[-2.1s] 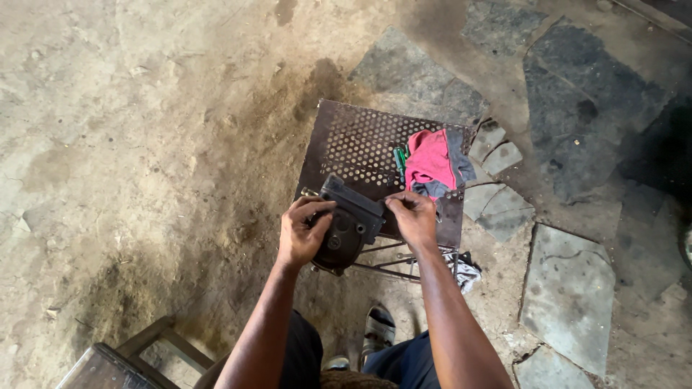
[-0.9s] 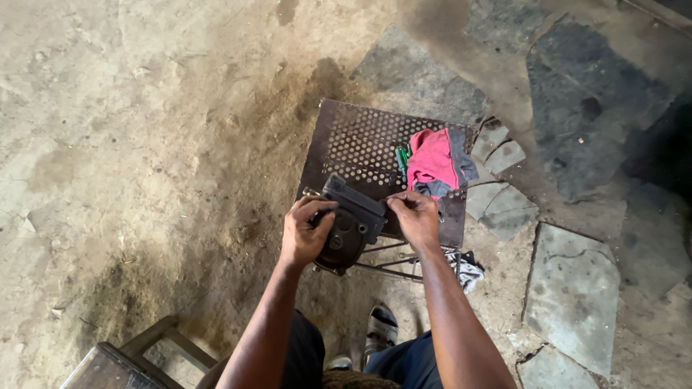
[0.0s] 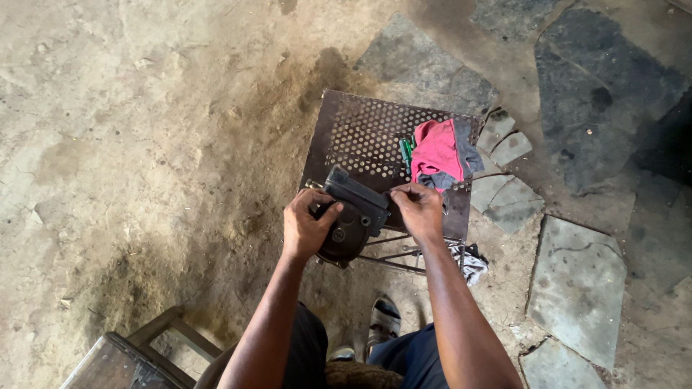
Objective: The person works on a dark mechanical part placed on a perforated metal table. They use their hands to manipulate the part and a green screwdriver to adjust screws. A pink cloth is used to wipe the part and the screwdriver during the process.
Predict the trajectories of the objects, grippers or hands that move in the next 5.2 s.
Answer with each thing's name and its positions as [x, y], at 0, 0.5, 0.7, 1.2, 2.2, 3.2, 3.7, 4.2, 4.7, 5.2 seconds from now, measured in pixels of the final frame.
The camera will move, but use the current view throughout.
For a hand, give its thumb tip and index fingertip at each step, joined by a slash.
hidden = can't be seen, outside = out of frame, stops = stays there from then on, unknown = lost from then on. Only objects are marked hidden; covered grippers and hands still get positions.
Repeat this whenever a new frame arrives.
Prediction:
left hand: [339, 205]/[329, 201] [318, 238]/[313, 212] [326, 259]/[315, 228] [327, 256]/[317, 242] [324, 259]/[316, 240] [323, 260]/[317, 240] [340, 253]/[330, 224] [349, 249]/[341, 229] stops
right hand: [395, 190]/[394, 188] [347, 212]/[352, 197] [342, 217]/[352, 201] [340, 214]/[343, 203] stops

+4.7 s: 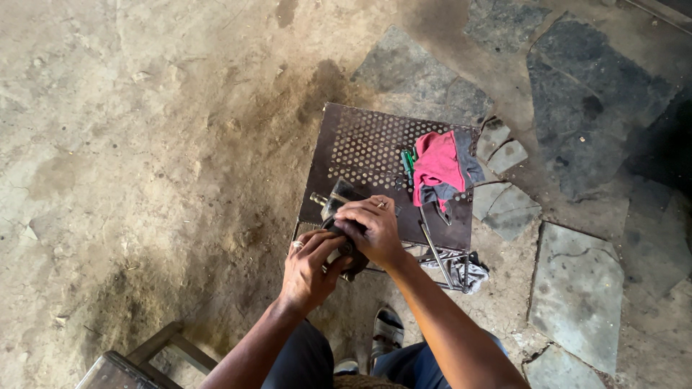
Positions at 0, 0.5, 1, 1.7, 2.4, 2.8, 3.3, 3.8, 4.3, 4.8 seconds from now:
small dark bolt: hidden hidden hidden hidden hidden [411, 175] [395, 176] [396, 181] hidden hidden
right hand: [339, 222]/[341, 218] [339, 222]/[341, 218] [340, 222]/[343, 215] [339, 222]/[340, 214] [339, 222]/[340, 215] [410, 179]/[413, 170] [393, 180]/[394, 173] [400, 182]/[398, 174] [354, 281]/[362, 266] [345, 277]/[356, 267]

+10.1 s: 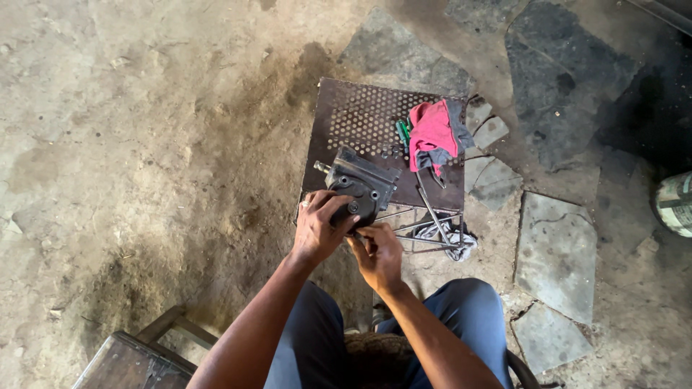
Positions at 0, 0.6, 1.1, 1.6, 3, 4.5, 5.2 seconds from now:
small dark bolt: [354, 234] [353, 235] [354, 233] [353, 234] [354, 236] [377, 222] [415, 146]
right hand: [349, 238]/[360, 232] [347, 238]/[359, 230] [349, 239]/[359, 229] [353, 240]/[355, 228] [352, 240]/[357, 231] [378, 227]/[381, 217] [414, 152]/[419, 141]

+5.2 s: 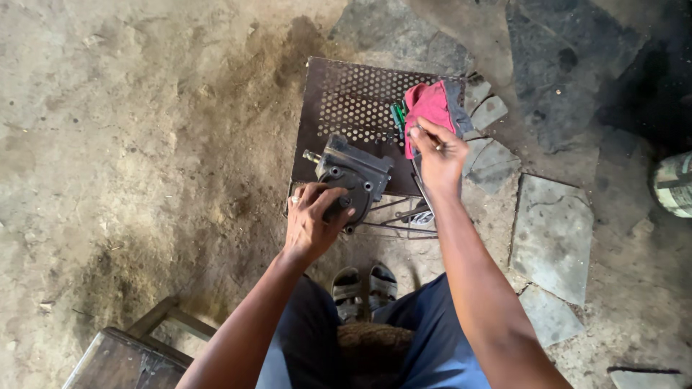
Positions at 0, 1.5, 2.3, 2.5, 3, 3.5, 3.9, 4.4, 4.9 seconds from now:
small dark bolt: [414, 128] [377, 140] [379, 137] hidden hidden hidden hidden hidden hidden
left hand: [351, 212]/[344, 192] [353, 214]/[346, 192] [353, 217]/[344, 195] [353, 215]/[343, 194] [356, 223]/[325, 166] [357, 228]/[317, 164] [357, 227]/[319, 164] [353, 234]/[322, 163] [356, 234]/[323, 163]
right hand: [413, 133]/[419, 122] [378, 143]/[379, 133] [379, 139]/[381, 130] [386, 129]/[386, 122] [344, 207]/[352, 178] [352, 203]/[353, 183] [339, 206]/[348, 184] [346, 205]/[355, 190] [349, 206]/[354, 189]

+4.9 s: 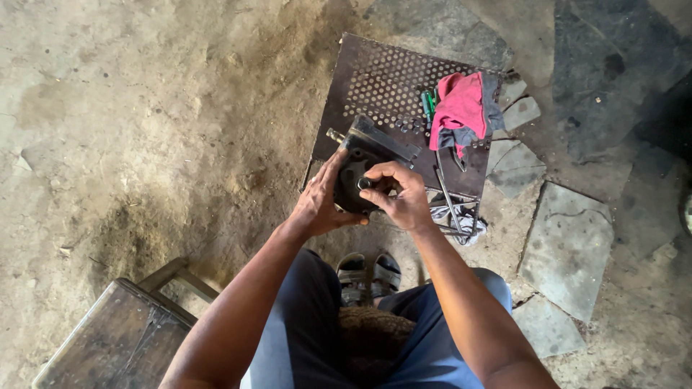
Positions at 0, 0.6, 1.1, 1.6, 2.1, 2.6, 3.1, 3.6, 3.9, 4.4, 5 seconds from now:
dark metal lock nut: [365, 184] [364, 185] [365, 186] [364, 185] [363, 185] [364, 185] [364, 184] [412, 150] [434, 145] [404, 111] hidden
left hand: [365, 224]/[341, 149] [365, 224]/[343, 149] [365, 224]/[343, 149] [365, 223]/[343, 150] [365, 224]/[344, 149] [365, 223]/[343, 149] [366, 224]/[343, 149] [364, 193]/[363, 174] [363, 192]/[363, 179] [363, 194]/[359, 178] [369, 220]/[362, 157]
right hand: [363, 195]/[370, 179] [367, 195]/[370, 182] [367, 196]/[369, 181] [362, 195]/[367, 182] [364, 195]/[366, 182] [362, 196]/[367, 182] [365, 196]/[368, 184] [412, 160]/[420, 147] [431, 147]/[440, 137] [408, 116]/[404, 108] [462, 162]/[465, 158]

